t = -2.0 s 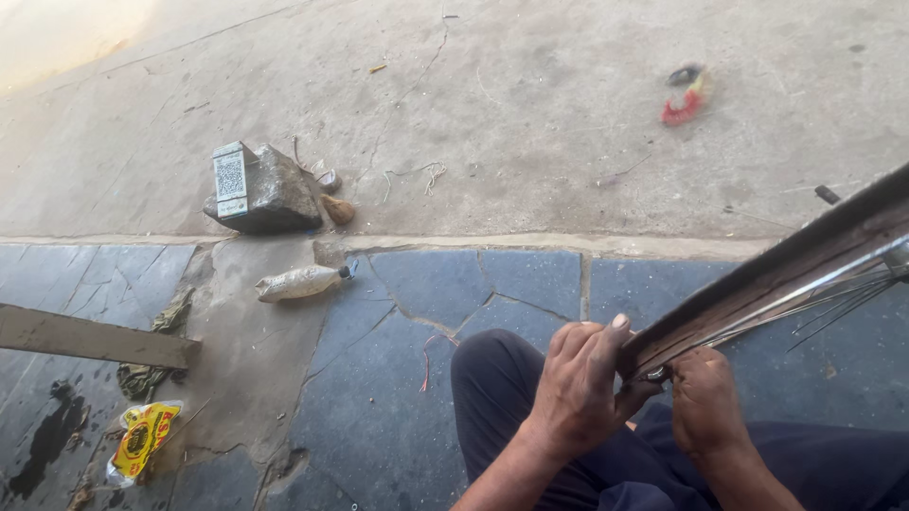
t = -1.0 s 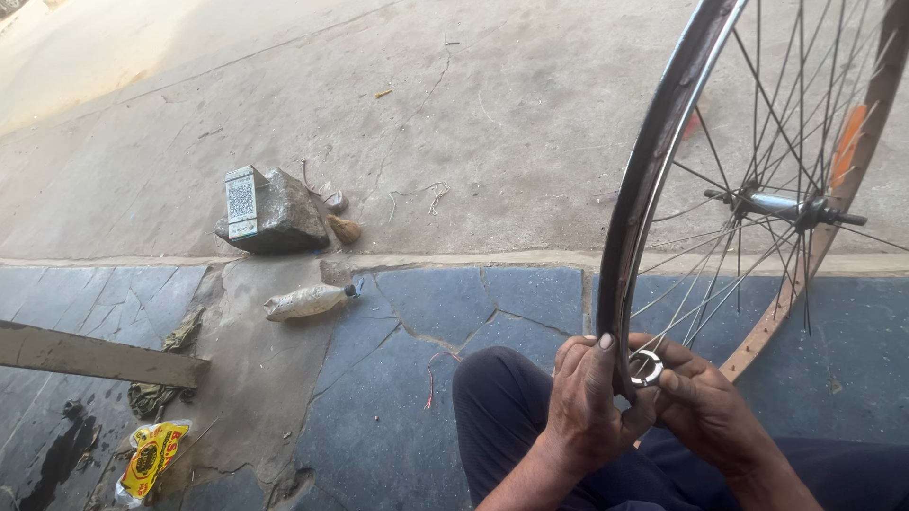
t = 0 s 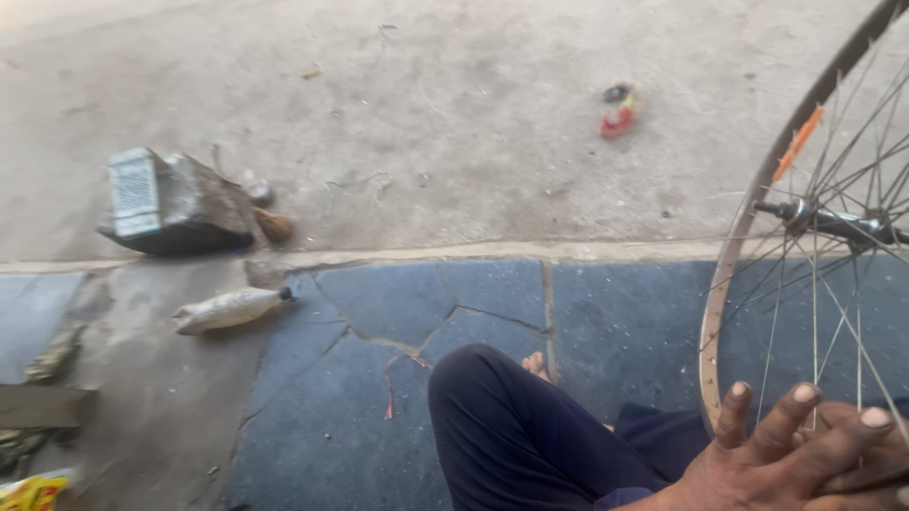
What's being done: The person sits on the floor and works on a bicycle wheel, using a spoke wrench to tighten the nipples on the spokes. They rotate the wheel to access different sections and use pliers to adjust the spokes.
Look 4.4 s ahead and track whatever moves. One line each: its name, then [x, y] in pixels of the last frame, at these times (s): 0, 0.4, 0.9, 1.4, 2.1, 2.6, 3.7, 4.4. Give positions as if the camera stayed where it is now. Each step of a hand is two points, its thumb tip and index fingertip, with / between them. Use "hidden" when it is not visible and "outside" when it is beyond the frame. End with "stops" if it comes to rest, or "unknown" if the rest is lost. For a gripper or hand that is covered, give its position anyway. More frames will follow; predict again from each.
spoked bicycle wheel: [838, 227] [840, 241] [799, 190] [864, 173] [844, 191] outside [880, 171] [906, 177]
round metal spoke wrench: hidden hidden [663, 373] [700, 450] [785, 393] [763, 398] [726, 486] [673, 374]
left hand: [861, 474]/[888, 446] [852, 502]/[872, 461] [696, 356]/[664, 278] [698, 305]/[694, 222] [667, 319]/[643, 237] [745, 223]/[750, 119] [673, 255]/[655, 226] [905, 104]/[865, 117]
right hand: [830, 439]/[864, 423] [878, 416]/[823, 385] [666, 388]/[652, 386] [716, 449]/[716, 440] [785, 393]/[781, 372] [763, 401]/[758, 381] [734, 487]/[709, 452] [690, 377]/[657, 320]

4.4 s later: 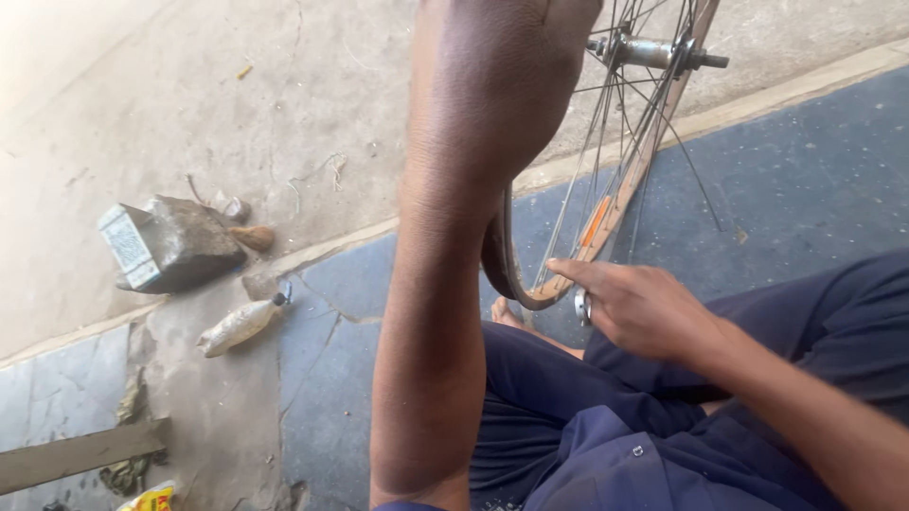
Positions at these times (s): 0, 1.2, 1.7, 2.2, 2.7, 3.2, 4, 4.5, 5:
spoked bicycle wheel: [635, 64] hidden hidden hidden [617, 111] [643, 152] [595, 124] [576, 117] [590, 107]
round metal spoke wrench: [584, 307] hidden hidden [577, 245] [553, 276] [553, 280] [553, 286] [552, 294] [560, 281]

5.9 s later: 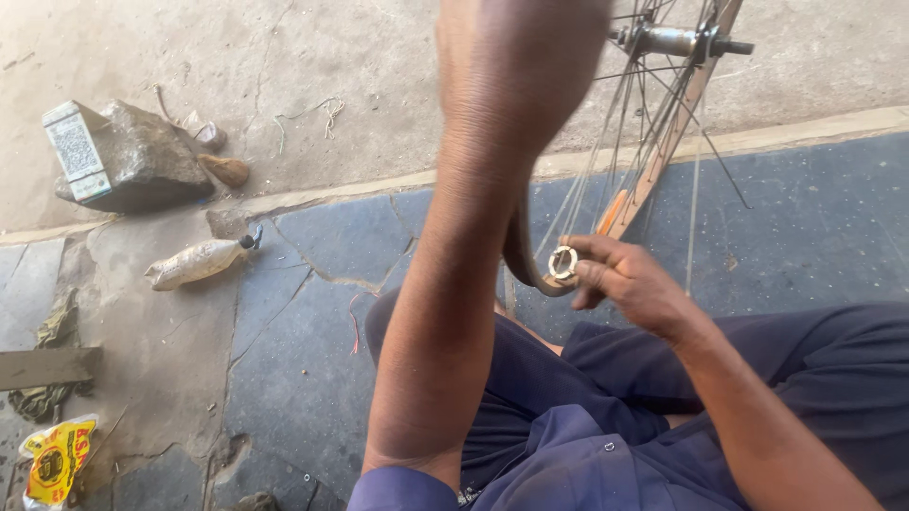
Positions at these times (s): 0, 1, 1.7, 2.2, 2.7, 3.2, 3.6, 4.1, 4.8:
spoked bicycle wheel: [660, 57] [745, 62] [674, 87] [642, 82] [651, 101] [613, 103] [609, 106] [581, 115] [566, 123]
round metal spoke wrench: [562, 263] hidden [554, 273] [561, 284] [538, 296] [529, 289] [540, 297] [538, 307] [534, 311]
left hand: outside/[575, 13] outside [602, 211]/[586, 206] [603, 213]/[576, 212] [613, 190]/[600, 209] [577, 173]/[568, 213] [598, 188]/[571, 204] [585, 195]/[563, 202] [545, 220]/[561, 217]
right hand: [582, 264]/[568, 246] [588, 251]/[588, 266] [565, 258]/[568, 249] [564, 264]/[569, 260] [539, 292]/[535, 284] [532, 298]/[537, 294] [549, 307]/[542, 285] [545, 320]/[543, 295] [531, 323]/[542, 315]

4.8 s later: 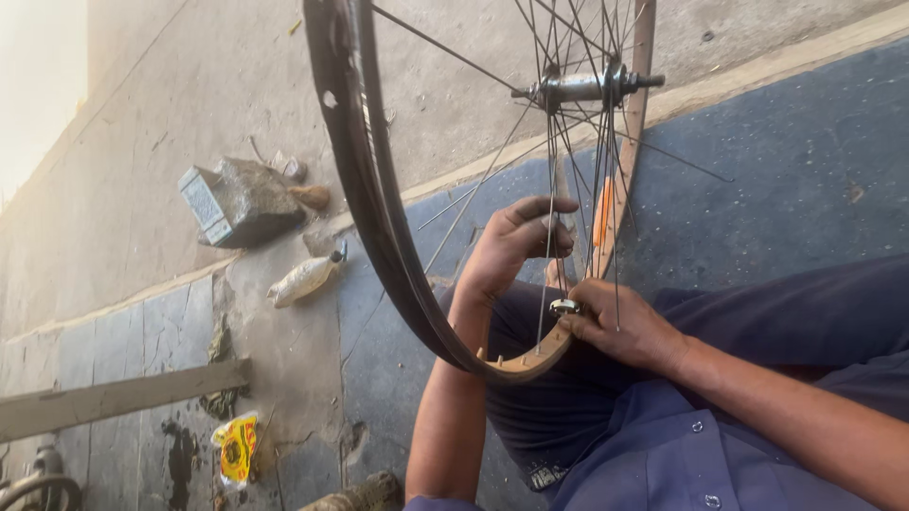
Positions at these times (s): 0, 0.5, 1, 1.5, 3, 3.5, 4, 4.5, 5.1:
spoked bicycle wheel: [554, 99] [545, 103] [543, 104] [581, 84] [552, 66] [541, 73] [534, 84] [559, 85] [564, 79]
round metal spoke wrench: [564, 307] [555, 316] [554, 319] [529, 301] [560, 296] [556, 283] [556, 290] [555, 287] [561, 291]
left hand: [549, 216]/[569, 207] [548, 197]/[550, 195] [539, 190]/[542, 190] [493, 173]/[504, 157] [299, 197]/[284, 147] [544, 201]/[528, 184] [565, 223]/[539, 204] [545, 211]/[551, 214] [470, 280]/[504, 235]
right hand: [561, 320]/[575, 309] [560, 331]/[563, 316] [556, 332]/[559, 321] [531, 301]/[540, 258] [552, 281]/[558, 276] [547, 285]/[547, 272] [555, 300]/[551, 282] [560, 297]/[552, 284] [564, 295]/[542, 278]

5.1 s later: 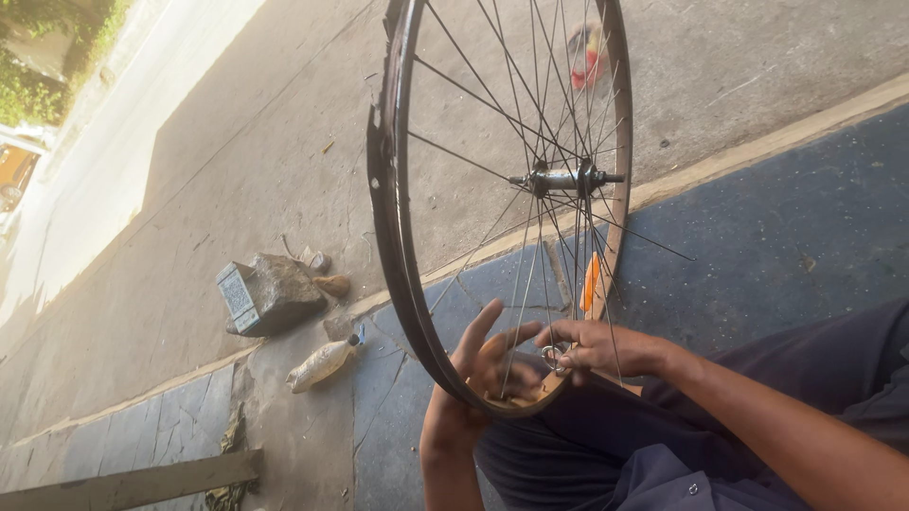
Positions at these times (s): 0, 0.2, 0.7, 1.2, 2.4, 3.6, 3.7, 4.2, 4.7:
spoked bicycle wheel: [540, 180] [544, 174] [551, 175] [495, 188] [491, 192] [512, 176] [512, 177] [495, 177] [520, 172]
round metal spoke wrench: [555, 358] [553, 351] [551, 345] [553, 345] [543, 362] [553, 330] [537, 348] [549, 350] [549, 348]
left hand: [467, 341]/[497, 305] [434, 394]/[478, 320] [453, 374]/[486, 323] [416, 351]/[484, 308] [438, 367]/[478, 308] [453, 370]/[489, 305] [454, 370]/[488, 303] [443, 367]/[487, 303] [470, 359]/[495, 300]
right hand: [557, 361]/[538, 346] [552, 359]/[529, 347] [534, 350]/[545, 336] [533, 353]/[566, 344] [530, 343]/[547, 339] [532, 333]/[527, 293] [547, 334]/[519, 297] [536, 334]/[544, 332] [538, 334]/[532, 314]

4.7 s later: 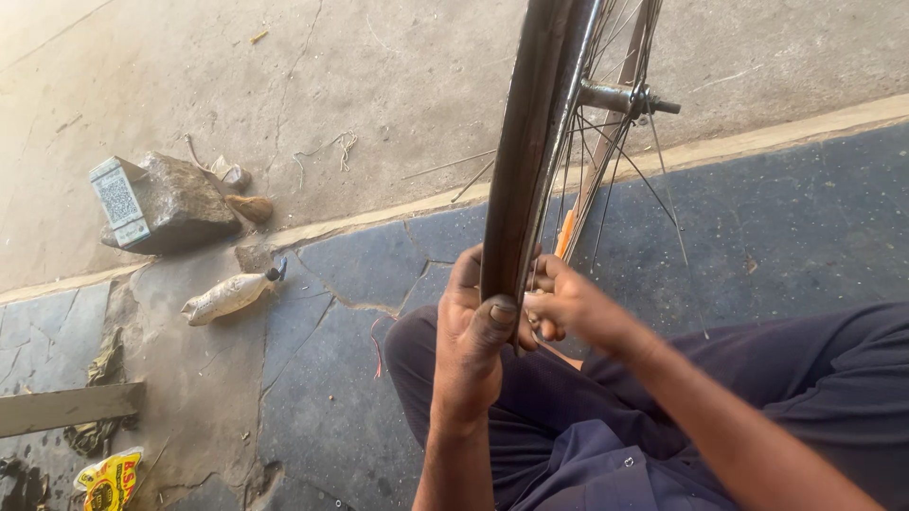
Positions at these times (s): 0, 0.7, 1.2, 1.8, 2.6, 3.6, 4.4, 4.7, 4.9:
spoked bicycle wheel: [596, 99] [557, 98] [571, 97] [569, 100] [573, 96] [580, 92] [583, 93] [584, 94] [571, 98]
round metal spoke wrench: [531, 312] [536, 309] [544, 318] [553, 329] [546, 318] [552, 295] [555, 306] [546, 298] [543, 304]
left hand: [502, 302]/[514, 247] [471, 300]/[507, 239] [502, 325]/[525, 231] [498, 319]/[516, 234] [503, 312]/[510, 230] [504, 305]/[503, 228] [504, 313]/[506, 231] [509, 319]/[508, 238] [508, 328]/[516, 241]
right hand: [523, 296]/[517, 275] [537, 304]/[516, 280] [535, 304]/[540, 286] [525, 298]/[527, 294] [535, 297]/[531, 304] [560, 295]/[544, 286] [559, 306]/[540, 295] [532, 303]/[517, 277] [528, 307]/[535, 294]

